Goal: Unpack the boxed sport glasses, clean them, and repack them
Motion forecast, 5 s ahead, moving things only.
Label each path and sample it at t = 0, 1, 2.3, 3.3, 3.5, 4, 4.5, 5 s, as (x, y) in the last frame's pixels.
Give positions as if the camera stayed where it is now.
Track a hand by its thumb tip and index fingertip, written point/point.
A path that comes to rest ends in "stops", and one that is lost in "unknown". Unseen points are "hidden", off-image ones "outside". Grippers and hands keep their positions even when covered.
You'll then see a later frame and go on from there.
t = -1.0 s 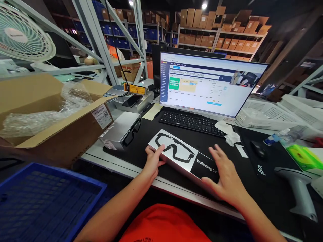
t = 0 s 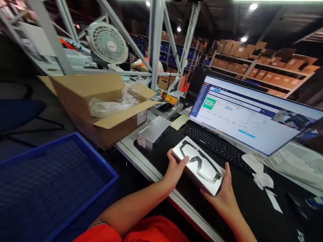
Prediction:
silver box sleeve with glasses print: (198, 165) (172, 133) (189, 133) stops
silver box sleeve with glasses print: (154, 133) (127, 146) (215, 174) (215, 156) (212, 156) (213, 165) (213, 168) (209, 171)
silver inner box tray: hidden hidden hidden hidden hidden hidden (250, 184) (241, 187)
left hand: (187, 155)/(176, 149) (131, 162)/(100, 150) (193, 162)/(208, 169) (195, 157)/(208, 132) (192, 159)/(200, 134) (190, 166)/(199, 141) (194, 167)/(201, 150) (182, 177)/(196, 152)
right hand: (203, 185)/(226, 163) (177, 143)/(187, 129) (238, 207)/(232, 170) (244, 194)/(239, 171) (243, 190)/(243, 174) (250, 186)/(244, 182) (250, 181)/(245, 181) (241, 202)/(239, 167)

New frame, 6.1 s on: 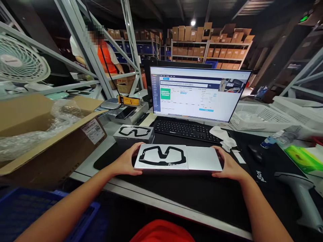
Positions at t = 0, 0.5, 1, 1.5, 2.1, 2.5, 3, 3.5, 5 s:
silver box sleeve with glasses print: (161, 159) (148, 161) (128, 147) (126, 144) (122, 151) (125, 150) (124, 147) (120, 150) (120, 150)
silver inner box tray: (203, 160) (198, 161) (198, 155) (202, 154) (190, 183) (185, 177) (184, 176) (185, 177) (185, 188)
white printed paper packet: hidden hidden hidden hidden hidden hidden (219, 144) (198, 143) (173, 181)
left hand: (142, 172)/(145, 144) (128, 176)/(132, 146) (119, 165)/(102, 132) (129, 147)/(120, 128) (117, 148)/(109, 133) (125, 150)/(108, 139) (135, 148)/(99, 137) (165, 191)/(164, 177) (157, 192)/(160, 196)
right hand: (212, 174)/(209, 150) (212, 175)/(210, 151) (207, 166)/(213, 148) (209, 166)/(219, 145) (209, 203)/(201, 220) (207, 198)/(199, 208) (207, 151)/(204, 142) (199, 144)/(200, 142) (234, 161)/(239, 157)

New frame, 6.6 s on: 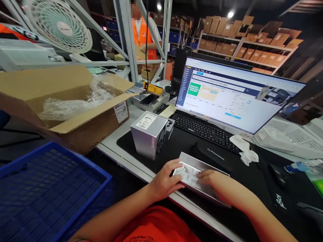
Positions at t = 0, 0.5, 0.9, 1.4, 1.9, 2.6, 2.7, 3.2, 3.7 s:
silver inner box tray: (202, 178) (203, 180) (202, 162) (200, 133) (217, 136) stops
black zippered glasses case: (212, 155) (214, 155) (217, 154) (222, 153) (204, 150) (199, 148) (199, 148) (201, 145) (216, 155)
white printed paper packet: (189, 175) (192, 175) (193, 160) hidden hidden hidden hidden hidden hidden
left hand: (183, 186)/(181, 181) (180, 182)/(178, 178) (183, 165)/(181, 163) (195, 143)/(199, 138) (209, 169)/(208, 150) (206, 151)/(198, 138) (207, 153)/(200, 139) (206, 146)/(201, 138) (206, 171)/(206, 146)

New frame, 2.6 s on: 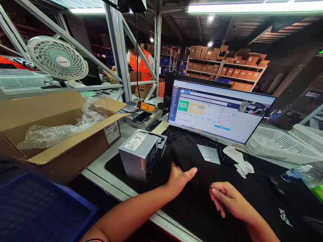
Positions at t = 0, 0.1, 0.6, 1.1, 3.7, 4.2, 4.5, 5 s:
black zippered glasses case: (191, 165) (191, 165) (191, 162) (209, 171) (208, 190) stops
grey pouch with blue drawstring: hidden hidden hidden hidden (238, 160) (214, 160) (208, 161) (207, 165)
left hand: (198, 168)/(191, 153) (199, 170)/(192, 155) (197, 163)/(193, 153) (202, 190)/(199, 162) (212, 212)/(201, 212) (194, 150)/(195, 160) (197, 173)/(195, 155) (198, 173)/(203, 172)
right hand: (207, 189)/(211, 201) (211, 186)/(214, 199) (205, 177)/(210, 191) (206, 141)/(208, 153) (245, 151)/(239, 149) (229, 159)/(221, 155) (221, 156)/(214, 152) (214, 179)/(209, 173)

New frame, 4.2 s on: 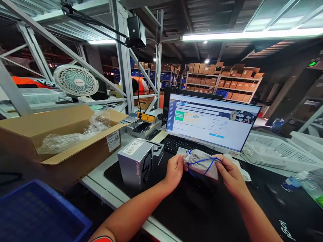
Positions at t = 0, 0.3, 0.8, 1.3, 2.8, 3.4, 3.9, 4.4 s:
grey pouch with blue drawstring: (202, 164) (197, 165) (195, 168) (199, 167) (196, 171) (203, 195) (192, 165) (189, 166)
clear-lens sport glasses: hidden hidden hidden hidden (195, 176) (208, 205) (205, 162) (204, 167)
left hand: (183, 154)/(186, 165) (184, 175)/(184, 159) (188, 177)/(191, 174) (195, 183)/(197, 178) (198, 186)/(190, 169) (194, 185)/(195, 174) (184, 171)/(183, 161) (183, 168)/(181, 161)
right hand: (215, 162)/(209, 159) (210, 160)/(204, 158) (200, 181)/(195, 174) (204, 177)/(196, 178) (212, 173)/(204, 172) (214, 186)/(207, 182) (212, 176)/(205, 172) (208, 177)/(204, 178)

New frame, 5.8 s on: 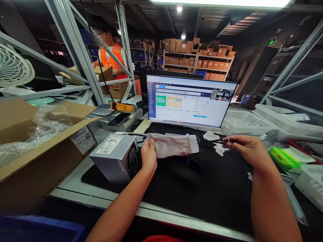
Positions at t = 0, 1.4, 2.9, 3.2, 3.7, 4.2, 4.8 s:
grey pouch with blue drawstring: (173, 145) (165, 168) (160, 159) stops
clear-lens sport glasses: (216, 145) (211, 150) (204, 157) (202, 155) (199, 156) (210, 162) (212, 164)
left hand: (157, 137)/(159, 139) (163, 166)/(161, 166) (172, 160)/(177, 145) (190, 153)/(192, 150) (187, 154)/(187, 157) (198, 172)/(195, 148) (204, 164)/(209, 149)
right hand: (223, 145)/(221, 143) (225, 153)/(222, 155) (219, 157)/(216, 155) (220, 159)/(214, 157) (220, 158)/(214, 164) (239, 162)/(233, 161) (231, 166)/(224, 165)

